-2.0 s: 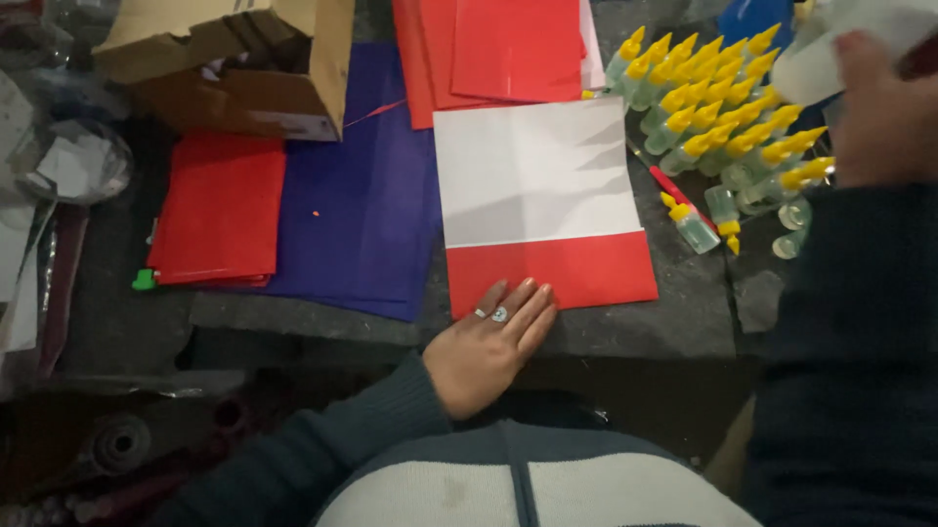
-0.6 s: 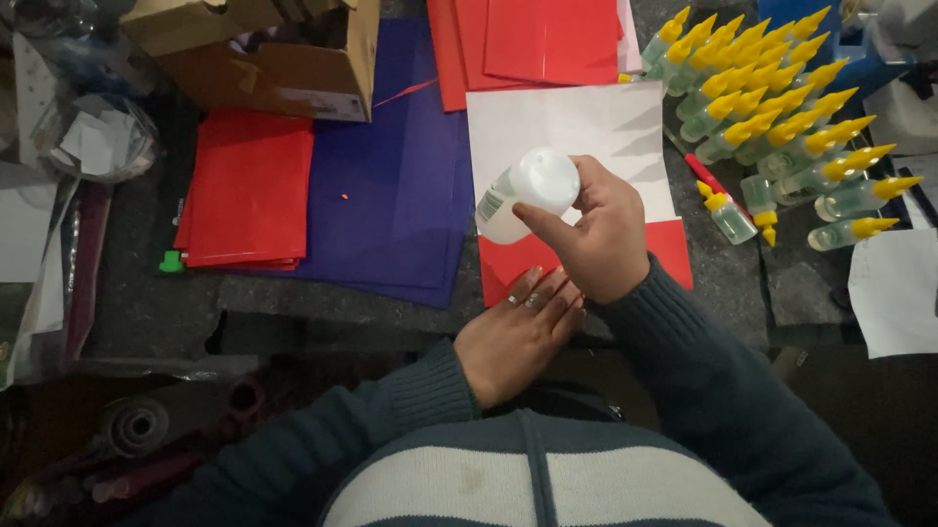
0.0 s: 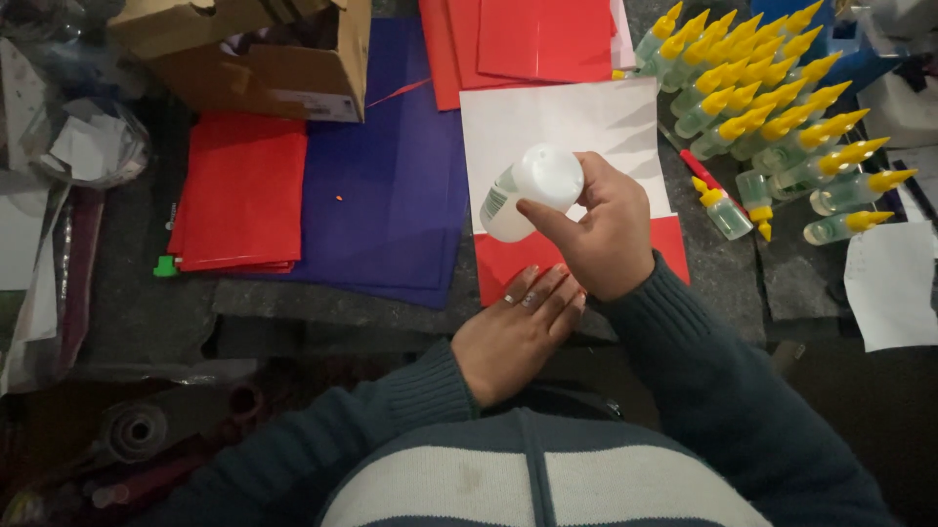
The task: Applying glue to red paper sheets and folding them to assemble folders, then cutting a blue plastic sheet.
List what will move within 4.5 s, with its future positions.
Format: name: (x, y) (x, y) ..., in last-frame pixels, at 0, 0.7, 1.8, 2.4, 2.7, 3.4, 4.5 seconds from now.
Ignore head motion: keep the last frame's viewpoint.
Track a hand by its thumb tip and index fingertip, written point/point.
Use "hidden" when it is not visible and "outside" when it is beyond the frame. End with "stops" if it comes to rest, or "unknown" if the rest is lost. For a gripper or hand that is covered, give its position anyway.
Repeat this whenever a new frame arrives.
large translucent white glue bottle: (531, 192) (547, 189) (627, 183) (688, 182) (726, 184) (752, 180) (719, 181)
right hand: (524, 206)/(541, 172) (540, 201)/(560, 167) (616, 194)/(642, 166) (674, 190)/(707, 168) (711, 189)/(745, 175) (738, 183)/(774, 172) (705, 187)/(738, 174)

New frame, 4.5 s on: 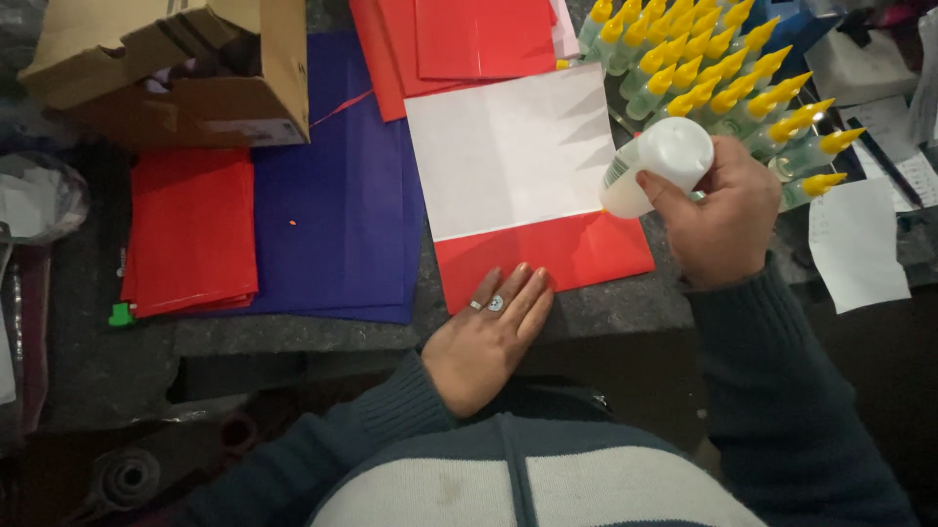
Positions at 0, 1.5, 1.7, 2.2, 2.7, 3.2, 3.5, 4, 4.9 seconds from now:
large translucent white glue bottle: (657, 167) (526, 190) (506, 194) (539, 186) (596, 171) (518, 186) (477, 191) (523, 190) (869, 5)
right hand: (643, 174)/(673, 158) (515, 196)/(532, 166) (494, 199)/(511, 169) (525, 192)/(545, 167) (580, 177)/(608, 153) (506, 191)/(524, 164) (468, 201)/(482, 170) (516, 200)/(532, 170) (880, 38)/outside

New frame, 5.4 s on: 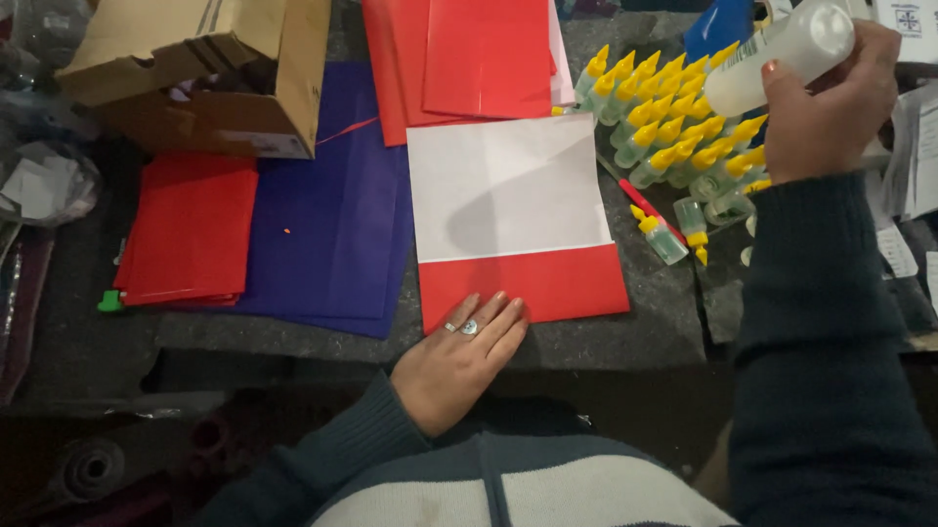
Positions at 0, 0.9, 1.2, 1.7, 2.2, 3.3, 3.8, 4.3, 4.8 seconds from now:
large translucent white glue bottle: (778, 59) (760, 65) (761, 62) (752, 75) stops
red paper sheet with white inner side: (514, 222) (514, 222) (514, 222) (514, 222) (514, 222) (505, 258) (516, 258) stops
small glue bottle with yellow nozzle: (567, 108) (567, 108) (567, 108) (562, 120) (557, 135) (568, 127) stops
left hand: (497, 357)/(521, 314) (499, 360)/(522, 320) (494, 362)/(522, 318) (489, 367)/(515, 323) (490, 385)/(511, 331) (417, 231)/(389, 211) (420, 226)/(399, 202) (422, 230)/(398, 205) (423, 237)/(393, 207)
right hand: (784, 78)/(835, 41) (756, 82)/(813, 45) (760, 87)/(830, 37) (538, 119)/(546, 107) (551, 157)/(560, 156) (571, 245)/(567, 240) (643, 217)/(638, 230) (620, 230)/(621, 243) (618, 232)/(625, 244)

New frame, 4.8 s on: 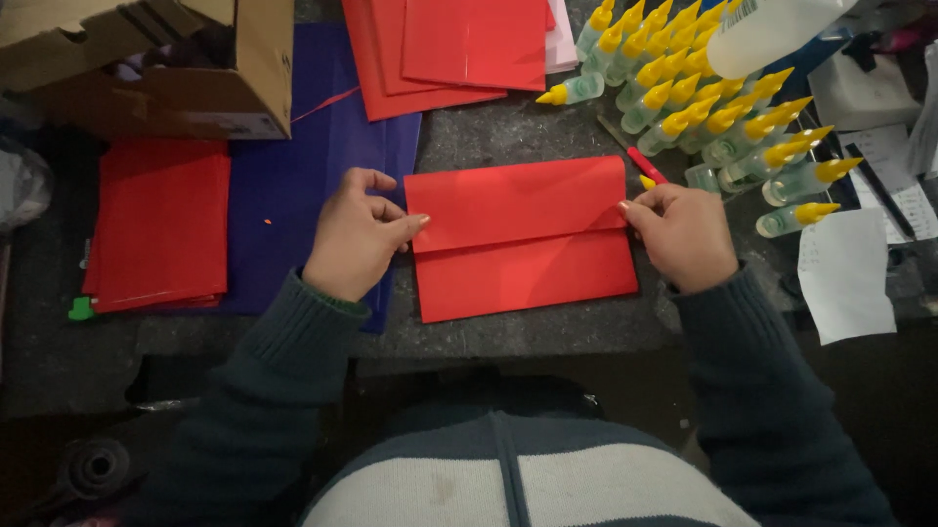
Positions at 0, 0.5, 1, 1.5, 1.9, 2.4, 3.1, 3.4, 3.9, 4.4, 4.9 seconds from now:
left hand: (423, 217)/(390, 187) (426, 221)/(393, 190) (428, 226)/(400, 212) (426, 222)/(391, 187) (428, 220)/(392, 185) (426, 220)/(393, 185) (419, 223)/(393, 185) (536, 294)/(521, 234) (555, 324)/(510, 229) stops
right hand: (624, 204)/(631, 216) (612, 207)/(630, 208) (611, 208)/(632, 210) (610, 209)/(629, 214) (610, 209)/(628, 213) (615, 208)/(631, 196) (499, 318)/(515, 229) (518, 307)/(518, 233) stops

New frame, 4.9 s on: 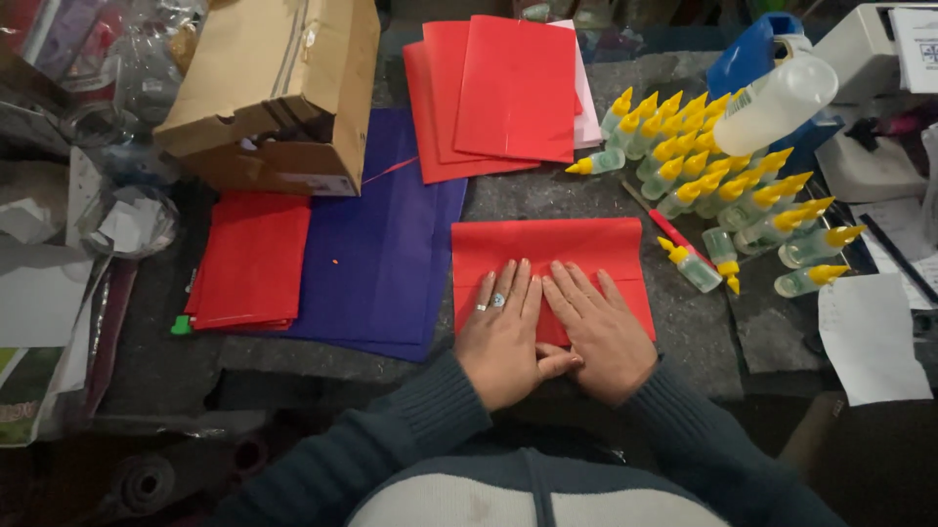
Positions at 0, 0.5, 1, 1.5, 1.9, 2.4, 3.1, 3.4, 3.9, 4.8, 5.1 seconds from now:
left hand: (577, 361)/(533, 272) (561, 367)/(507, 269) (555, 364)/(494, 271) (549, 364)/(492, 271) (548, 361)/(492, 270) (552, 361)/(491, 269) (550, 362)/(496, 271) (551, 363)/(493, 271) (554, 361)/(493, 271) (610, 274)/(562, 209) (573, 271)/(515, 206)
right hand: (543, 346)/(549, 277) (555, 346)/(604, 271) (559, 345)/(637, 265) (532, 336)/(528, 285) (540, 313)/(541, 281) (615, 298)/(625, 282) (522, 290)/(531, 229) (518, 295)/(541, 224) (556, 272)/(600, 204) (576, 261)/(599, 202) (563, 273)/(601, 205)

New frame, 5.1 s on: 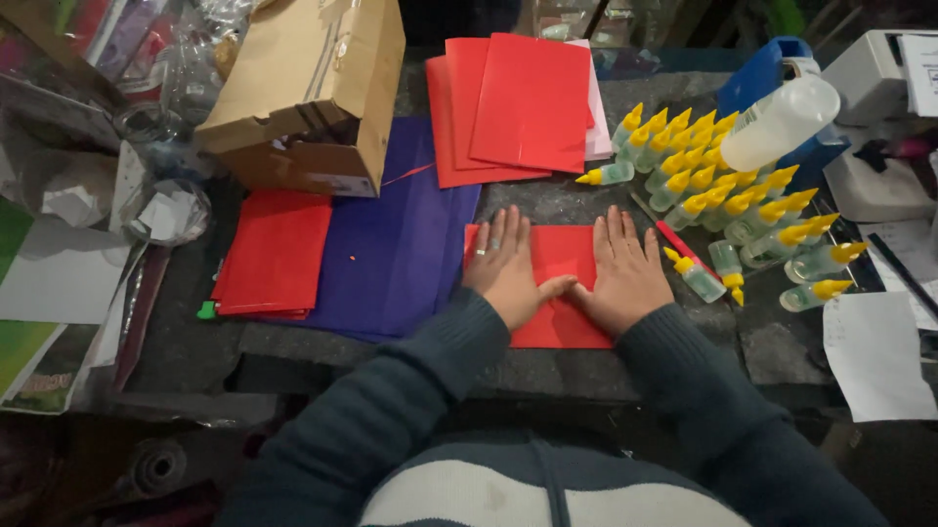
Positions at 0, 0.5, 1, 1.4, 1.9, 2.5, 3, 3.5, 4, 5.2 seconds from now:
red paper sheet with white inner side: (557, 284) (560, 285) (553, 284) (553, 283) (552, 284) (555, 281) (559, 286) (570, 291) (581, 311) (504, 126)
left hand: (574, 281)/(519, 216) (570, 287)/(507, 216) (569, 291)/(520, 218) (568, 291)/(494, 216) (546, 284)/(473, 215) (501, 265)/(459, 213) (549, 363)/(516, 279) (512, 305)/(483, 267) (520, 268)/(514, 251) (478, 161)/(444, 141)
right hand: (565, 283)/(604, 218) (564, 275)/(606, 218) (562, 275)/(577, 224) (563, 273)/(618, 216) (567, 272)/(621, 215) (573, 269)/(624, 214) (545, 336)/(552, 283) (624, 325)/(682, 294) (646, 327)/(682, 296) (652, 328)/(682, 300)

